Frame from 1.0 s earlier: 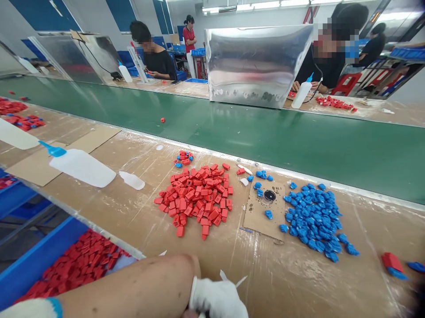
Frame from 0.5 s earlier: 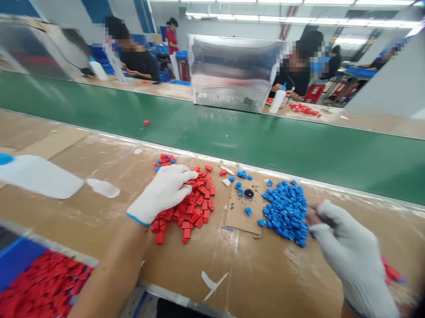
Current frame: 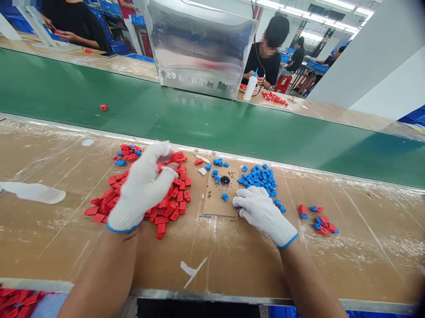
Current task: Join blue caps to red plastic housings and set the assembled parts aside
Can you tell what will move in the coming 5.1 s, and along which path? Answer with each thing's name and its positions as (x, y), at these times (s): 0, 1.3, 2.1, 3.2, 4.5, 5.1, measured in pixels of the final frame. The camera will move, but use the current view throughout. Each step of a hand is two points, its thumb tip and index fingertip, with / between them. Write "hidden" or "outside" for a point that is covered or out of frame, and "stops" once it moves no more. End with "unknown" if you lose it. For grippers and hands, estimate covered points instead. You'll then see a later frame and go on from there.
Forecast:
red plastic housing: (177, 158) (185, 166) (186, 167) (188, 167) (204, 186) (204, 184)
blue plastic cap: hidden (226, 179) (223, 179) (226, 178) (211, 181) (211, 182)
left hand: (172, 166)/(174, 154) (185, 160)/(184, 167) (187, 163)/(185, 167) (188, 165)/(186, 167) (206, 185)/(207, 184) (207, 184)/(208, 189)
right hand: (244, 209)/(237, 211) (229, 177)/(229, 183) (227, 178)/(229, 184) (231, 176)/(229, 182) (212, 180)/(221, 189) (206, 186)/(215, 192)

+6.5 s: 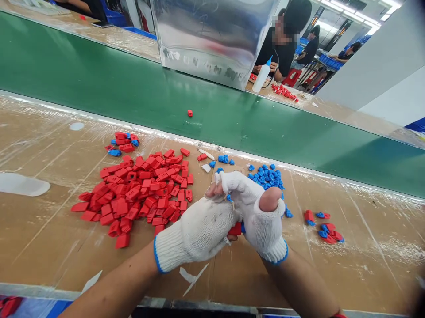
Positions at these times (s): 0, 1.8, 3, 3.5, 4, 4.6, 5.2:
right hand: (278, 193)/(218, 203) (336, 209)/(335, 208) (279, 174)/(275, 177) (250, 184)/(247, 188) (243, 183)/(238, 177) (241, 180)/(240, 172) (240, 180)/(238, 173)

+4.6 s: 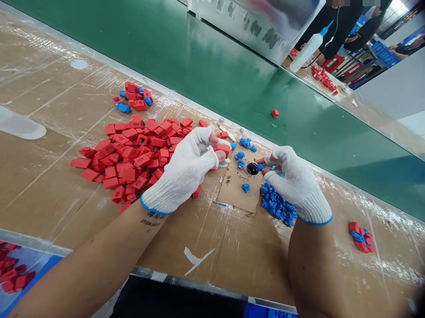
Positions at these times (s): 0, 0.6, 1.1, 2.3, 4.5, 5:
red plastic housing: (222, 150) (222, 152) (234, 161) (243, 179) hidden hidden
blue plastic cap: (260, 167) (257, 167) (286, 164) (261, 177) hidden hidden
left hand: (229, 154)/(215, 143) (232, 155)/(218, 146) (243, 164)/(230, 161) (250, 190)/(240, 177) unknown
right hand: (265, 172)/(268, 163) (264, 172)/(265, 163) (288, 168)/(307, 162) (262, 183)/(277, 191) (373, 248)/(387, 246) (302, 205)/(295, 198)

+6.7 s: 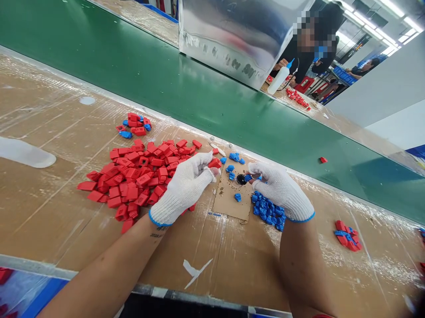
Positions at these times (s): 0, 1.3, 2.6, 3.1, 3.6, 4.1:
red plastic housing: (214, 163) (224, 181) hidden hidden hidden (152, 234)
blue plastic cap: (248, 178) (251, 176) hidden hidden hidden (152, 249)
red plastic housing: (322, 160) (322, 160) hidden (381, 151) (225, 219) hidden
left hand: (220, 169)/(216, 167) (228, 186)/(224, 184) unknown

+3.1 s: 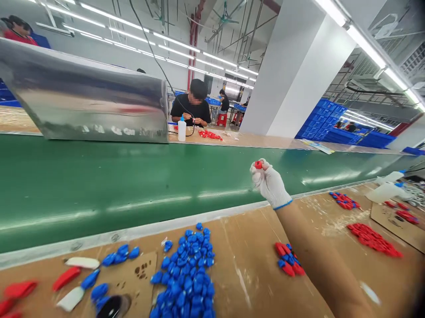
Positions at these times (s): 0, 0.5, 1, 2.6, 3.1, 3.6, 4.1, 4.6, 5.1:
red plastic housing: hidden hidden hidden outside (266, 315) (269, 263) stops
blue plastic cap: hidden hidden hidden outside (265, 309) (262, 257) stops
blue plastic cap: hidden hidden hidden hidden hidden hidden (174, 295) (128, 316) outside

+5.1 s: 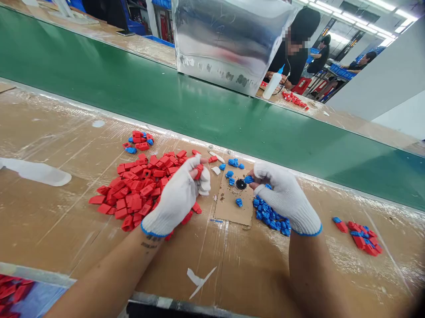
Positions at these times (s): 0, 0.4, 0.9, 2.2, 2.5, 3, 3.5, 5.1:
red plastic housing: (199, 170) (195, 166) (197, 164) (198, 165) (208, 176) (220, 190) (220, 193) hidden
blue plastic cap: (249, 179) (245, 180) (244, 183) (244, 182) (265, 172) (239, 188) (230, 189) hidden
left hand: (207, 166)/(207, 165) (205, 167)/(194, 162) (205, 168)/(197, 160) (206, 169)/(200, 160) (215, 179)/(203, 171) (219, 192)/(217, 187) (217, 184)/(223, 197) (171, 168)/(176, 160)
right hand: (253, 183)/(258, 187) (253, 185)/(252, 185) (252, 187)/(252, 188) (253, 186)/(247, 183) (265, 178)/(272, 169) (238, 193)/(246, 193) (235, 192)/(243, 202) unknown

